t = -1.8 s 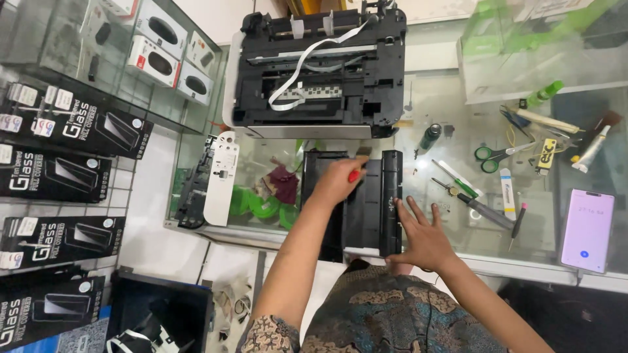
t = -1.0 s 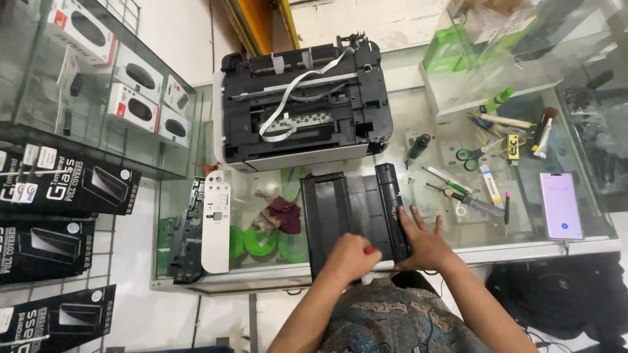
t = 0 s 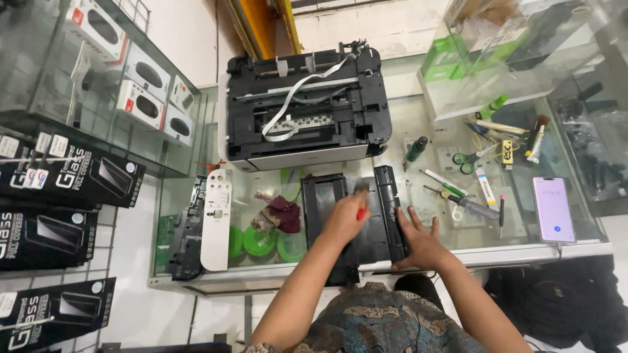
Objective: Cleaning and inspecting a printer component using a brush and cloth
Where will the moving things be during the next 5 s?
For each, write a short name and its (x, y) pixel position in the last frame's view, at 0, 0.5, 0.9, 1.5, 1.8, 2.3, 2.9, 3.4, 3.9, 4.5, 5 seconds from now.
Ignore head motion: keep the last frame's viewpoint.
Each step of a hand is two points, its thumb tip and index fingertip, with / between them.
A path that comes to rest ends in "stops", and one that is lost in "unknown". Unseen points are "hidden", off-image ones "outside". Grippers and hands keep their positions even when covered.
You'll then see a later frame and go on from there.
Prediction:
small red-handled brush: (362, 203) (329, 207) (339, 233) (309, 230) (306, 231) (322, 195) (334, 208) (325, 213) (319, 229) (321, 237) (331, 237)
left hand: (370, 210)/(368, 195) (335, 209)/(336, 194) (341, 241)/(348, 233) (314, 247)/(318, 235) (312, 248)/(315, 234) (326, 197)/(327, 190) (341, 208)/(341, 207) (327, 212)/(328, 212) (323, 231)/(326, 228) (322, 236)/(321, 237) (336, 237)/(330, 238)
right hand: (393, 271)/(399, 210) (393, 271)/(394, 212) (375, 275)/(373, 225) (391, 265)/(382, 226) (389, 263)/(383, 227) (369, 260)/(372, 219) stops

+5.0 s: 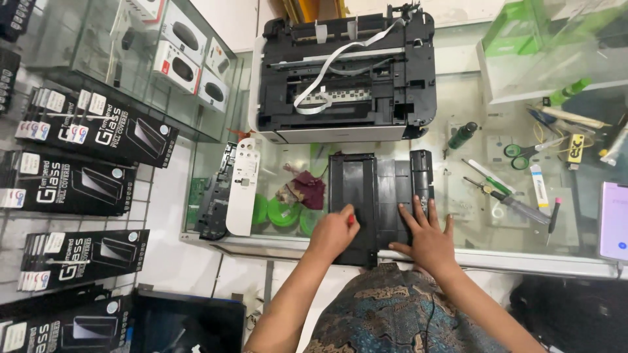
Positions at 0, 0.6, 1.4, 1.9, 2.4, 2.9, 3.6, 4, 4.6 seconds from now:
small red-handled brush: (351, 220) (342, 187) (363, 179) (367, 213) (371, 225) (333, 190) (343, 170) (317, 181) (314, 219)
left hand: (356, 220)/(350, 220) (346, 185)/(340, 187) (370, 188)/(361, 186) (371, 219)/(366, 211) (377, 228)/(368, 228) (338, 186)/(337, 190) (351, 170)/(352, 170) (323, 180)/(320, 188) (320, 217)/(320, 222)
right hand: (389, 248)/(399, 207) (391, 245)/(403, 206) (391, 245)/(402, 205) (394, 246)/(403, 206) (398, 247)/(406, 206) (400, 250)/(407, 208) (392, 248)/(401, 205) (392, 249)/(401, 206) (370, 237)/(372, 193)

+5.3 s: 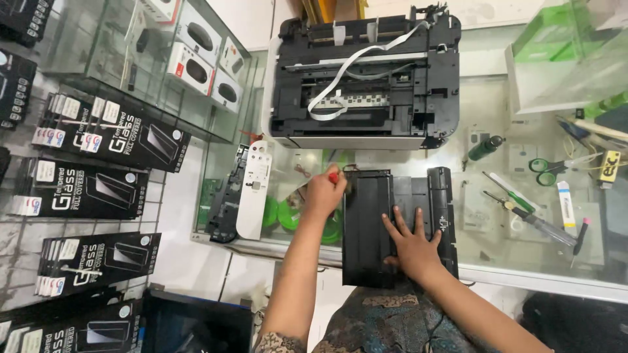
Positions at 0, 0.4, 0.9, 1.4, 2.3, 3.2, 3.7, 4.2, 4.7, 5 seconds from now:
small red-handled brush: (339, 176) (351, 172) (370, 165) (351, 221) (359, 283) (367, 232) (382, 223) (399, 182) (415, 182) (421, 223)
black plastic printer tray: (397, 227) (398, 227) (401, 229) (400, 228) (399, 208) stops
left hand: (342, 174)/(336, 181) (360, 171)/(356, 170) (374, 163)/(375, 167) (357, 222)/(358, 223) (364, 286)/(364, 279) (367, 225)/(369, 227) (388, 221)/(382, 230) (407, 180)/(403, 182) (425, 177)/(426, 179) (431, 224)/(427, 233)
right hand: (387, 263)/(384, 217) (387, 263)/(384, 217) (388, 263)/(385, 217) (389, 262)/(385, 218) (386, 236)/(388, 194) (431, 258)/(430, 216) (428, 259)/(434, 215) (426, 259)/(437, 214) (426, 260)/(441, 214) (426, 261)/(452, 212)

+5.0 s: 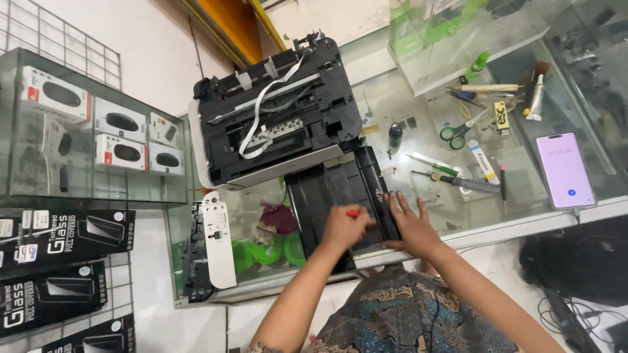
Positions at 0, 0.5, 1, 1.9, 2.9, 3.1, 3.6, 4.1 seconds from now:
small red-handled brush: (360, 216) (363, 224) (381, 238) (384, 241) (361, 225) (368, 190) (373, 177) (369, 177)
black plastic printer tray: (341, 209) (341, 209) (343, 212) (344, 213) (348, 224) stops
left hand: (369, 214)/(369, 223) (366, 222)/(370, 228) (385, 235)/(382, 241) (389, 236)/(386, 244) (362, 222)/(365, 218) (372, 186)/(370, 186) (381, 174)/(377, 180) (371, 169)/(371, 177)
right hand: (383, 248)/(389, 196) (387, 254)/(393, 197) (397, 251)/(394, 198) (398, 254)/(393, 198) (400, 274)/(383, 227) (403, 279)/(384, 234) stops

